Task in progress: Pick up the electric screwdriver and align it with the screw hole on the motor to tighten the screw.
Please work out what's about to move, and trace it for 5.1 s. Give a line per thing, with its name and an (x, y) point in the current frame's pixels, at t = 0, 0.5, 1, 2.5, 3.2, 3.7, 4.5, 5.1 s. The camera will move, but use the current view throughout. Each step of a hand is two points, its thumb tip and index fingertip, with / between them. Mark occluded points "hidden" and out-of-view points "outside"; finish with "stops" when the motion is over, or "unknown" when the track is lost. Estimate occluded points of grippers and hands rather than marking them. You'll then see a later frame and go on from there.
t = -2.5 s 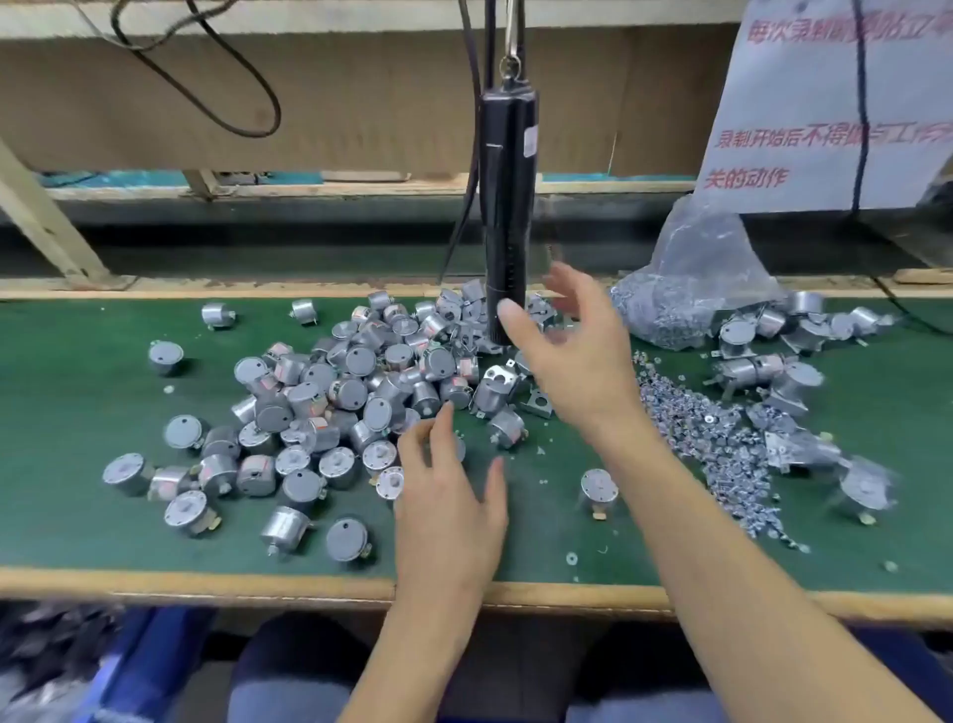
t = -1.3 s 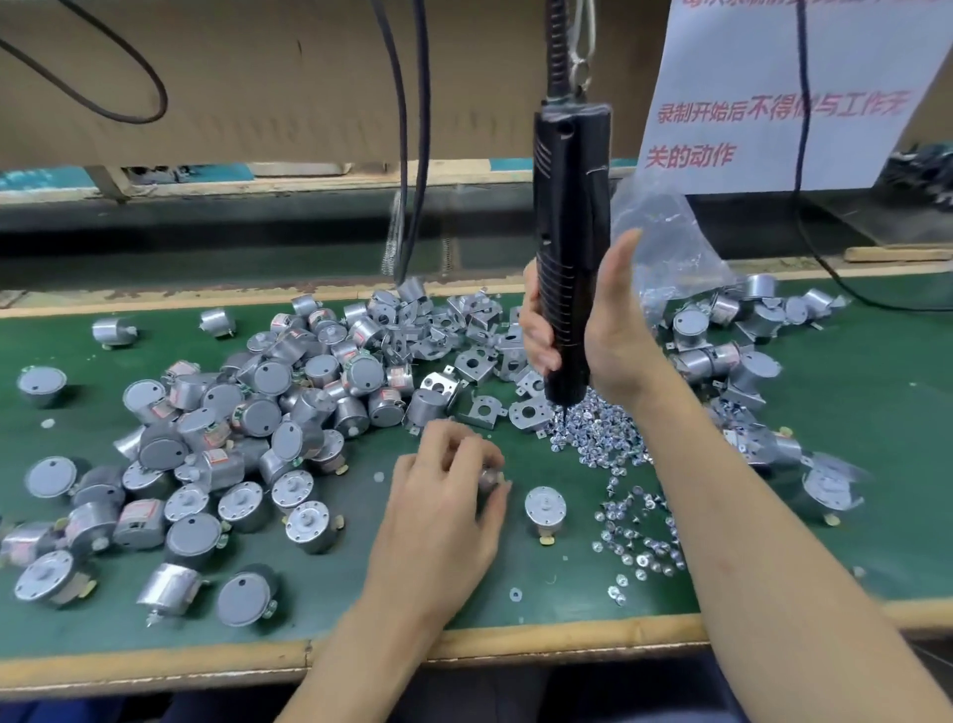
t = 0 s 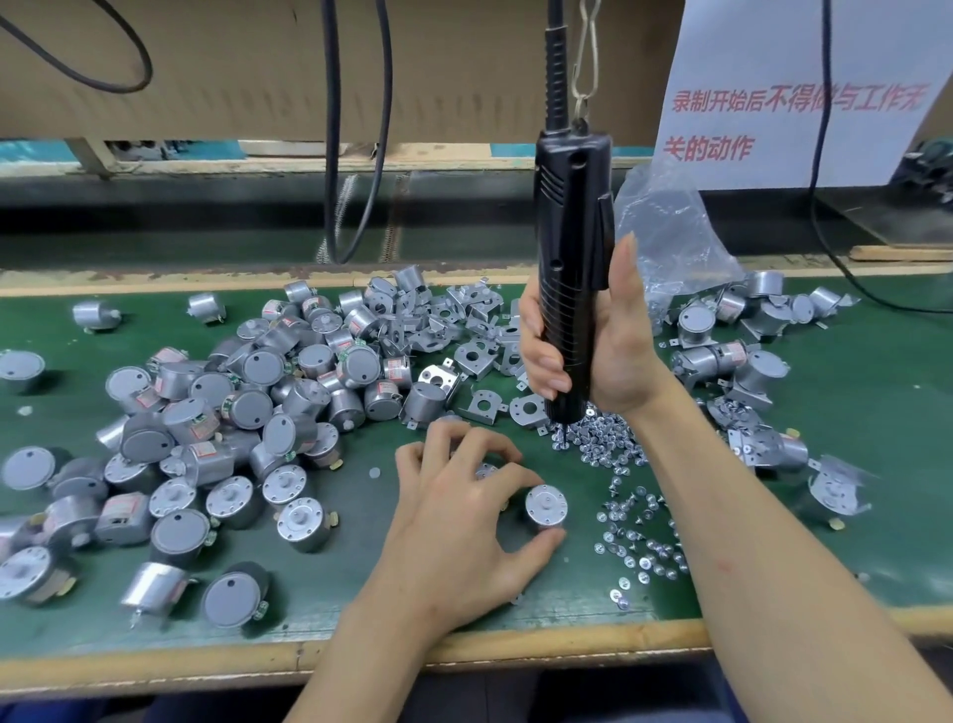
black electric screwdriver: (572, 276) (581, 278) (571, 281) (594, 242) (591, 246) (593, 241) stops
small round silver motor: (545, 508) (512, 478) (510, 478) (519, 476) stops
small round silver motor: (485, 476) (483, 487) (483, 490) (471, 493) (471, 493) (463, 482) (450, 463) hidden
metal mounting bracket: (529, 410) (529, 410) (529, 410) (521, 417) (520, 413) (521, 474) (475, 475) (498, 449)
left hand: (566, 532)/(536, 492) (542, 488)/(483, 476) (542, 487)/(477, 478) (520, 416)/(522, 395) (499, 414)/(534, 384) (536, 479)/(530, 467) (466, 511)/(469, 492) (523, 509)/(480, 443)
right hand: (615, 234)/(532, 334) (618, 237)/(538, 340) (611, 243)/(527, 347) (626, 220)/(535, 291) (620, 223)/(533, 287) (627, 221)/(537, 288) (625, 223)/(534, 292) (618, 222)/(531, 297)

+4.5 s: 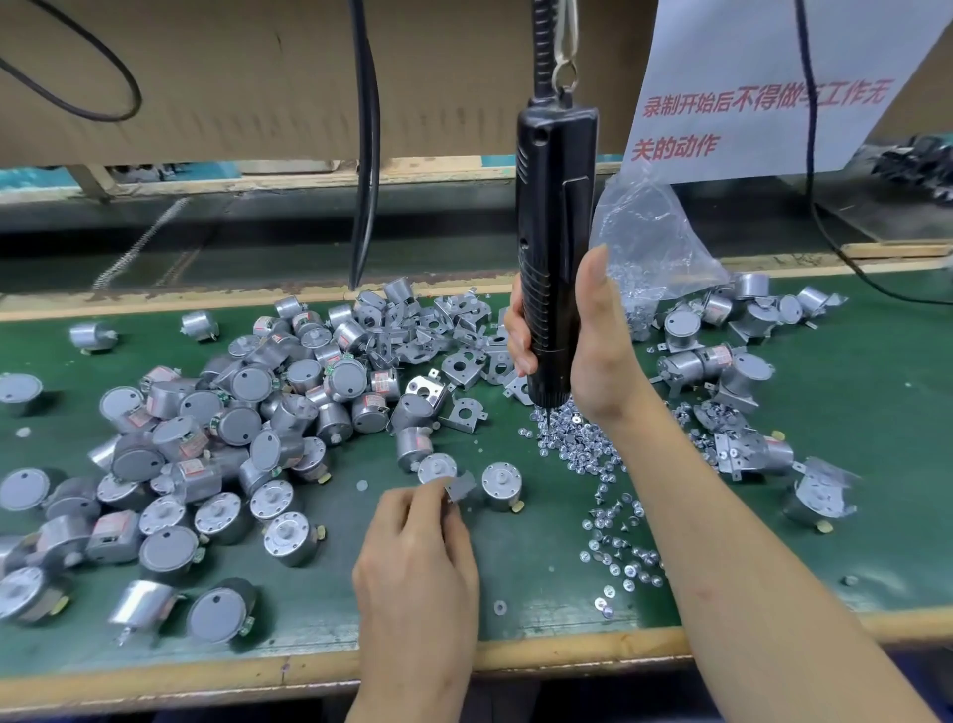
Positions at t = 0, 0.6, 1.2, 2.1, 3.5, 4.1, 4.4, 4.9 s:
black electric screwdriver: (554, 255) (552, 254) (551, 253) (582, 232) (553, 252) (543, 259) (539, 267) (539, 267)
metal mounting bracket: (460, 486) (482, 460) (476, 473) (511, 471) stops
left hand: (452, 522)/(454, 503) (508, 519)/(464, 454) (512, 515)/(493, 441) (535, 486)/(516, 426) (531, 492)/(501, 447) (531, 490)/(502, 445) (533, 490)/(501, 444) (521, 497)/(495, 450)
right hand: (585, 237)/(507, 305) (578, 237)/(505, 309) (579, 235)/(504, 311) (621, 221)/(516, 302) (597, 254)/(483, 324) (577, 252)/(487, 319) (560, 256)/(476, 334) (560, 280)/(476, 338)

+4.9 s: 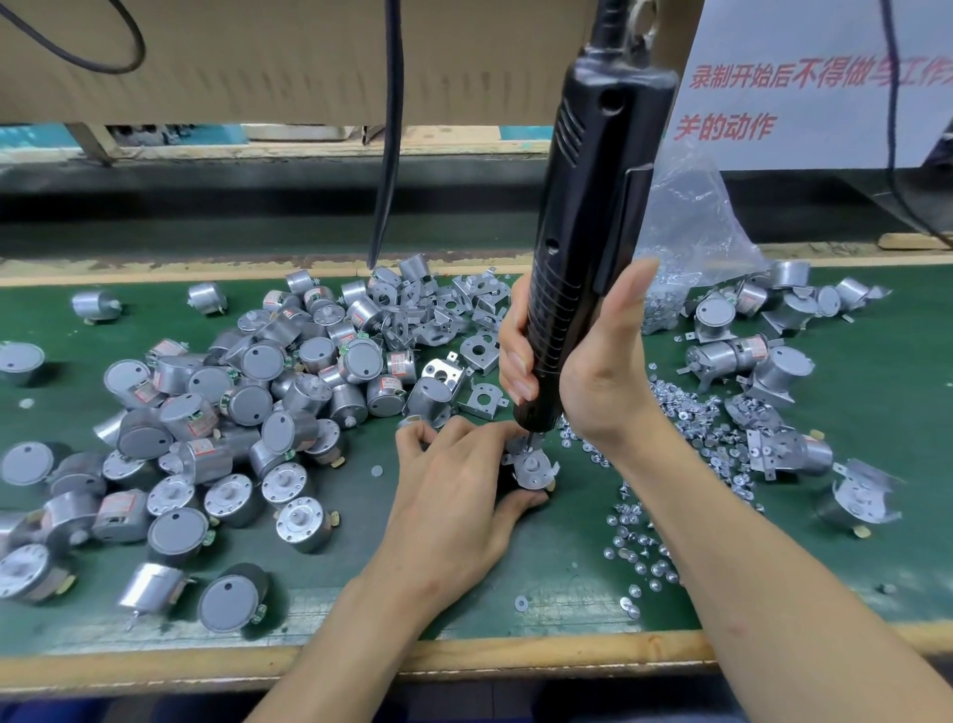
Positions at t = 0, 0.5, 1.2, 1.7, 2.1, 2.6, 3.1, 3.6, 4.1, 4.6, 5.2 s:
black electric screwdriver: (588, 244) (569, 249) (594, 254) (586, 279) (597, 274) (605, 270) (599, 272) (603, 267) (604, 263) (605, 258) (589, 268)
left hand: (543, 489)/(518, 439) (549, 485)/(515, 447) (545, 489)/(518, 435) (547, 491)/(523, 436) (548, 488)/(523, 436) (547, 491)/(523, 437) (548, 488)/(521, 436) (548, 487)/(526, 435) (544, 484)/(521, 443) (543, 486)/(519, 449) (543, 482)/(515, 460)
right hand: (621, 259)/(507, 321) (609, 246)/(502, 332) (641, 238)/(532, 317) (625, 272)/(527, 341) (639, 271)/(534, 339) (650, 270)/(536, 339) (642, 268)/(534, 338) (645, 263)/(532, 334) unknown

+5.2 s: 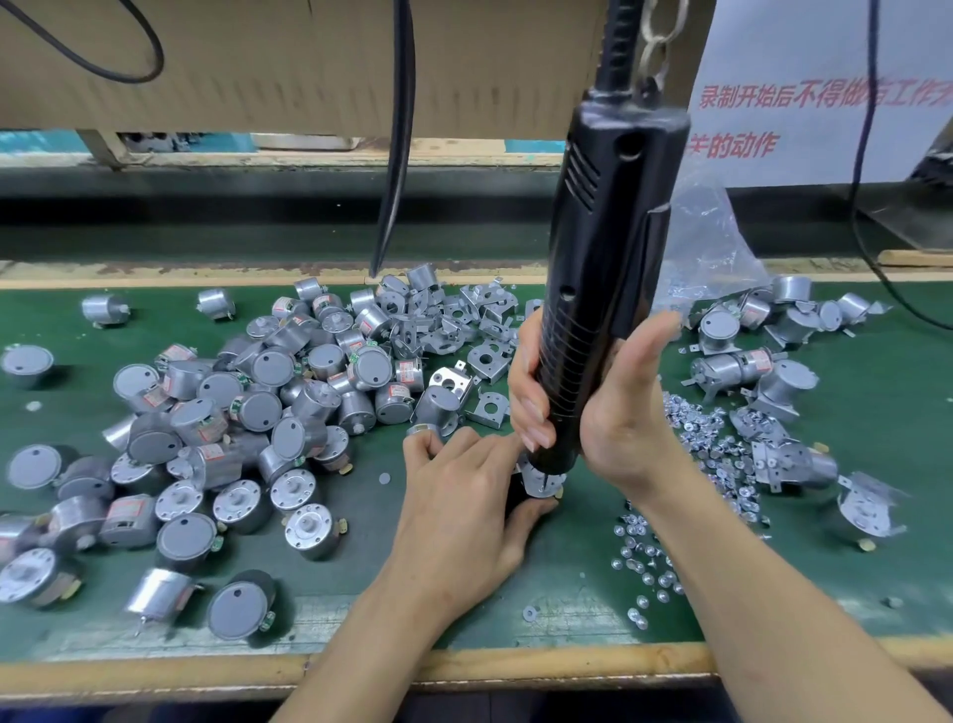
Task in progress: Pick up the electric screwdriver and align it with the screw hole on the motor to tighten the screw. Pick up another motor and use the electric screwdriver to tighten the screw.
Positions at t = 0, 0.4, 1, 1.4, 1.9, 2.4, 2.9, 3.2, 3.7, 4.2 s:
black electric screwdriver: (602, 280) (607, 302) (581, 280) (431, 156) (431, 156) (431, 156) (523, 247) (567, 237) (595, 256) (590, 263)
small round silver motor: (541, 480) (538, 484) (538, 480) (536, 469) (555, 448) outside hidden hidden hidden hidden
small round silver motor: hidden hidden hidden hidden hidden (452, 471) (490, 477) (508, 477) (510, 495) (507, 494)
metal mounting bracket: (542, 477) (538, 479) (538, 472) (534, 461) (551, 434) hidden hidden hidden hidden hidden
left hand: (551, 492)/(523, 469) (553, 492)/(520, 477) (555, 496)/(527, 462) (550, 485)/(529, 431) (542, 479)/(513, 417) (469, 450)/(431, 428) (516, 489)/(509, 440) (518, 502)/(526, 472) (537, 505)/(517, 463) (530, 504)/(509, 482)
right hand: (651, 305)/(518, 368) (629, 324)/(524, 400) (662, 342)/(544, 350) (570, 451)/(564, 451) (551, 449)/(532, 438) outside/(948, 326) (475, 222)/(490, 226) (532, 174)/(541, 226) (584, 180)/(561, 256) (583, 190)/(554, 260)

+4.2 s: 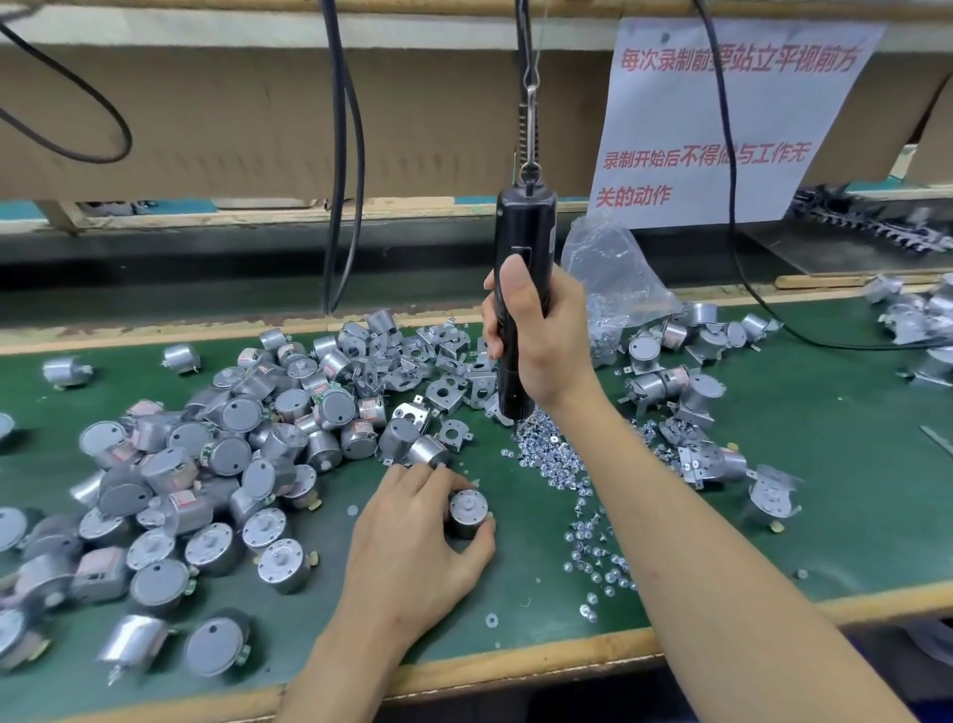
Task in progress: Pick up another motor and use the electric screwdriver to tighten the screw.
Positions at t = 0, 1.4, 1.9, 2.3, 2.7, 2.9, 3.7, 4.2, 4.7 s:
black electric screwdriver: (523, 303) (512, 324) (522, 312) (525, 303) (523, 302) (521, 303) (540, 335) stops
metal mounting bracket: (454, 434) (454, 434) (454, 434) (454, 434) (454, 434) (454, 434) (454, 434) (462, 434) (448, 473)
left hand: (487, 521)/(467, 501) (489, 520)/(473, 502) (493, 500)/(479, 474) (483, 491)/(481, 483) (481, 484)/(474, 501) (476, 481)/(474, 503) (513, 531)/(478, 479) (486, 433)/(458, 422) (433, 468)/(429, 467)
right hand: (498, 250)/(488, 303) (482, 277)/(477, 331) (500, 258)/(475, 309) (512, 237)/(463, 295) (511, 235)/(462, 290) (509, 241)/(460, 292) (515, 286)/(502, 339) (525, 289)/(508, 335) (521, 301)/(513, 349)

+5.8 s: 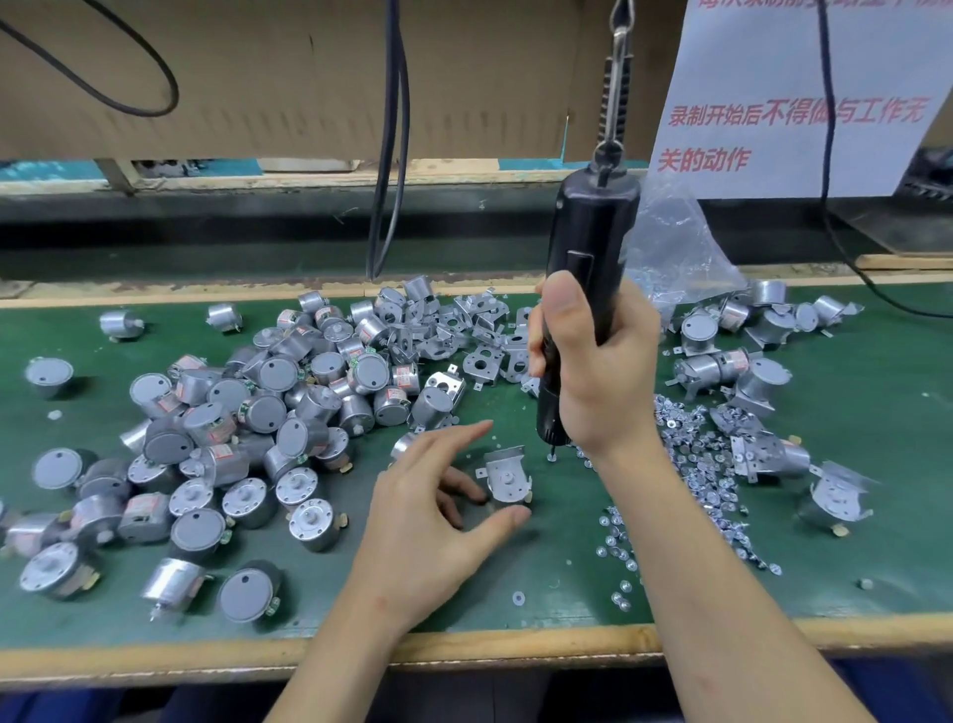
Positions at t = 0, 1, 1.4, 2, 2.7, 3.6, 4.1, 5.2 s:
black electric screwdriver: (582, 306) (565, 296) (558, 304) (534, 316) (555, 283) (664, 339) (662, 338) (631, 331)
left hand: (524, 511)/(499, 426) (517, 505)/(509, 454) (517, 504)/(509, 454) (523, 501)/(509, 464) (518, 500)/(504, 453) (516, 482)/(503, 462) (515, 481)/(504, 462) (524, 508)/(508, 454)
right hand: (545, 258)/(543, 323) (563, 231)/(503, 298) (552, 241)/(498, 304) (509, 282)/(483, 343) (594, 211)/(488, 280) (676, 284)/(599, 331) (673, 281)/(605, 339) (628, 280)/(576, 327)

